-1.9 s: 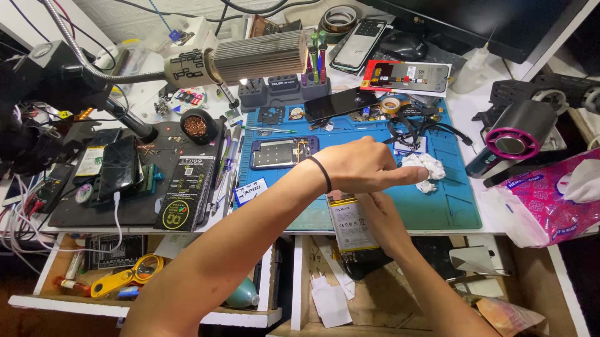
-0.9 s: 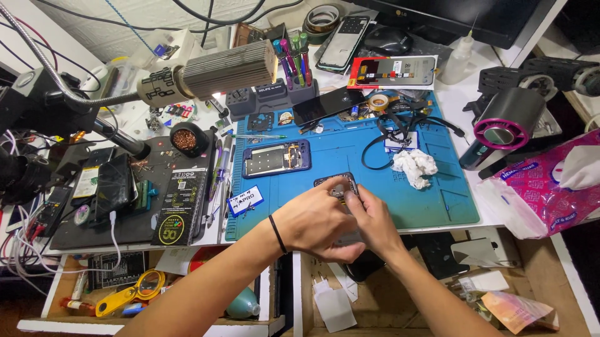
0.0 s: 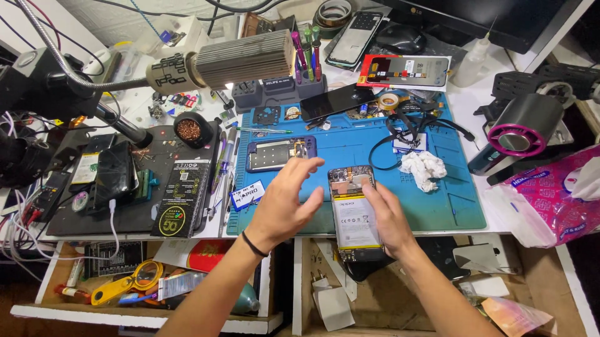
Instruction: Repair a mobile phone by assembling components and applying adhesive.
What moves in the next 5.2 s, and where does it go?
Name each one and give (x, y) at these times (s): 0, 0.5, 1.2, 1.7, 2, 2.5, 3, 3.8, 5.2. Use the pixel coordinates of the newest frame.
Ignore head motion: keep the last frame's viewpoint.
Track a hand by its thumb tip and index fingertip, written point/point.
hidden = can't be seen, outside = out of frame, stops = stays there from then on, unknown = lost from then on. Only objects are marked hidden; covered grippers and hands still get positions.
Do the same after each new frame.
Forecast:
phone motherboard with copper shields: (351, 181) (343, 184) (345, 185) (346, 187) (345, 185) (345, 187) (344, 188) (345, 186) (339, 187)
left hand: (318, 189)/(324, 162) (309, 189)/(327, 167) (314, 191)/(331, 173) (316, 190)/(328, 178) (314, 191)/(328, 164) (312, 196)/(331, 172) (324, 180)/(328, 177) (322, 192)/(322, 188) (353, 257)/(327, 255)
right hand: (359, 187)/(348, 181) (340, 213)/(338, 188) (343, 211)/(342, 191) (342, 213)/(346, 188) (347, 214)/(363, 161) (347, 214)/(360, 160) (344, 217)/(354, 164) stops

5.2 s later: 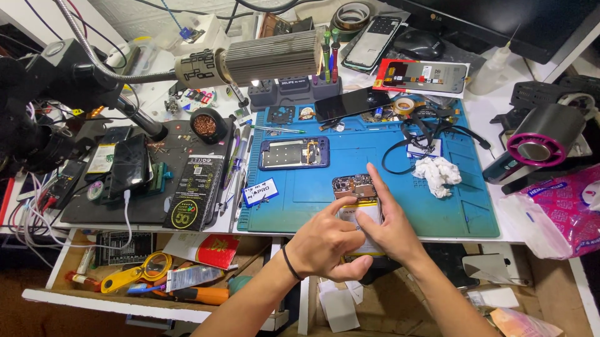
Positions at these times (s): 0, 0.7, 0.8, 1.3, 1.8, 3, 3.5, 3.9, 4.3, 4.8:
left hand: (368, 257)/(342, 254) (378, 250)/(353, 242) (376, 258)/(347, 251) (378, 264)/(354, 253) (372, 260)/(347, 251) (364, 240)/(347, 236) (320, 196)/(322, 181) (331, 191)/(333, 183) (337, 195)/(339, 190) (344, 195)/(341, 189)
right hand: (359, 213)/(367, 164) (360, 216)/(370, 162) (361, 210)/(370, 162) (360, 212)/(368, 164) (362, 213)/(369, 164) (360, 216)/(368, 165) (356, 216)/(370, 163) (360, 213)/(374, 158) (360, 217)/(377, 161) (363, 216)/(381, 160)

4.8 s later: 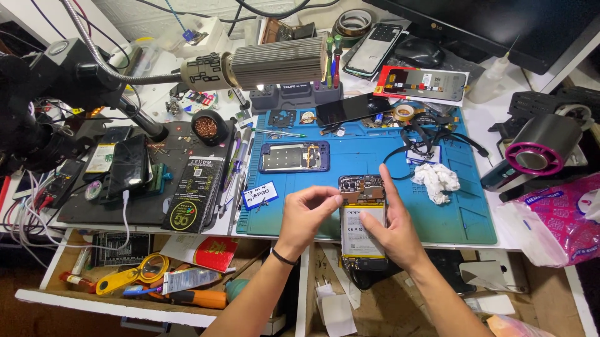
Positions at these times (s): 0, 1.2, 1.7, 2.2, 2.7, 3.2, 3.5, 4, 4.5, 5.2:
opened phone body with white battery: (363, 224) (363, 226) (362, 225) (363, 225) (361, 231) stops
phone motherboard with copper shields: (362, 190) (361, 192) (360, 192) (361, 195) (357, 197) (354, 198) (354, 199) (350, 203) (354, 197) (349, 197)
left hand: (343, 197)/(341, 192) (343, 193)/(341, 191) (337, 190)/(336, 189) (336, 194)/(337, 195) (341, 201)/(341, 199) (334, 196)/(335, 196) (339, 203)/(339, 203) (336, 208)/(333, 208) (328, 202)/(329, 204) (332, 199)/(334, 201)
right hand: (361, 219)/(381, 164) (360, 222)/(381, 166) (361, 221)/(380, 167) (373, 216)/(379, 167) (382, 209)/(376, 163) (380, 210)/(370, 171) (377, 212)/(366, 173) (373, 217)/(359, 177) (371, 209)/(363, 168) (367, 214)/(371, 176)

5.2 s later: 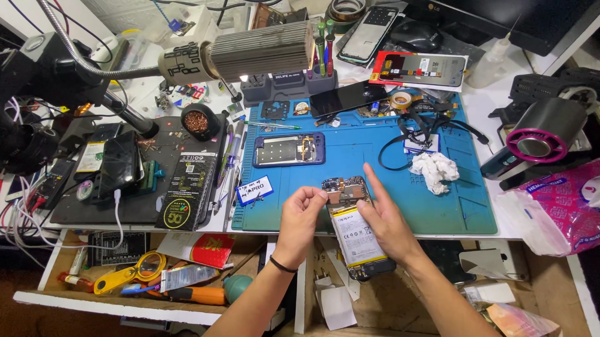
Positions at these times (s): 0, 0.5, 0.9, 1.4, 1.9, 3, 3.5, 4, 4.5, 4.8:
phone motherboard with copper shields: (344, 191) (344, 192) (346, 194) (361, 193) hidden (341, 194) (340, 194) (336, 199) (321, 183) (276, 135)
left hand: (327, 193)/(328, 195) (324, 194)/(325, 196) (327, 196)/(325, 198) (361, 192)/(357, 186) (363, 187)/(359, 193) (326, 211)/(321, 175) (325, 207)/(321, 178) (322, 212)/(318, 185) (313, 199)/(306, 174) (271, 157)/(256, 138)
right hand: (363, 208)/(366, 168) (361, 215)/(359, 167) (357, 204)/(355, 173) (360, 204)/(361, 171) (359, 200)/(362, 171) (355, 205)/(351, 174) (354, 205)/(350, 175) (352, 209)/(345, 180) (351, 212)/(345, 185) (366, 197)/(357, 174)

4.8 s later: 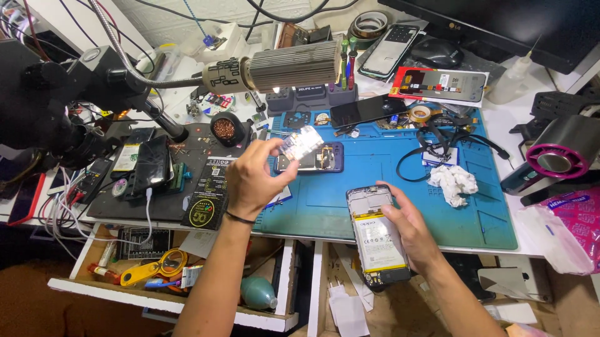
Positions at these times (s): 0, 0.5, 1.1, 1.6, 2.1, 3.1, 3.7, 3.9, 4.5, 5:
opened phone body with white battery: (378, 236) (386, 231) (384, 233) (384, 234) (384, 235) (387, 217) (393, 225) (390, 225) (386, 223) (406, 213)
phone motherboard with copper shields: (302, 143) (312, 145) (327, 156) (333, 158) stops
left hand: (295, 164)/(282, 146) (317, 153)/(300, 146) (322, 171)/(310, 158) (324, 172)/(319, 155) (329, 175)/(316, 153) (366, 240)/(373, 223) (368, 251)/(377, 242) (366, 253)/(375, 247) (364, 251)/(370, 229) (345, 231)/(349, 219)
right hand: (385, 206)/(376, 184) (396, 199)/(385, 180) (393, 201)/(383, 180) (394, 202)/(382, 182) (395, 202)/(384, 182) (406, 212)/(385, 194) (391, 233)/(368, 209) (391, 231)/(365, 212) (392, 222)/(364, 217) (440, 194)/(384, 188)

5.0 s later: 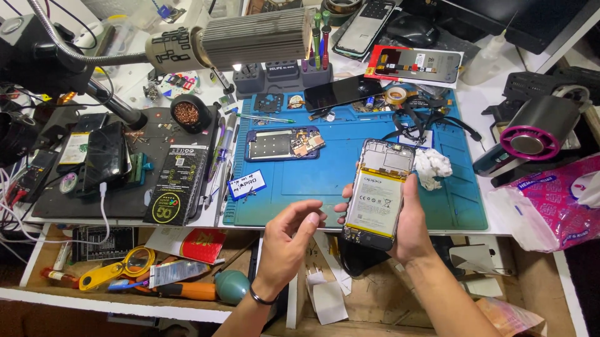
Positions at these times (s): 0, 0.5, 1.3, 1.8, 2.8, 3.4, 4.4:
left hand: (317, 217)/(322, 204) (319, 224)/(327, 214) (215, 184)/(212, 167) (205, 169)/(205, 153) (135, 150)/(127, 135) (105, 158)/(101, 144) (206, 179)/(210, 189)
right hand: (413, 175)/(357, 171) (422, 176)/(352, 178) (417, 172)/(372, 163) stops

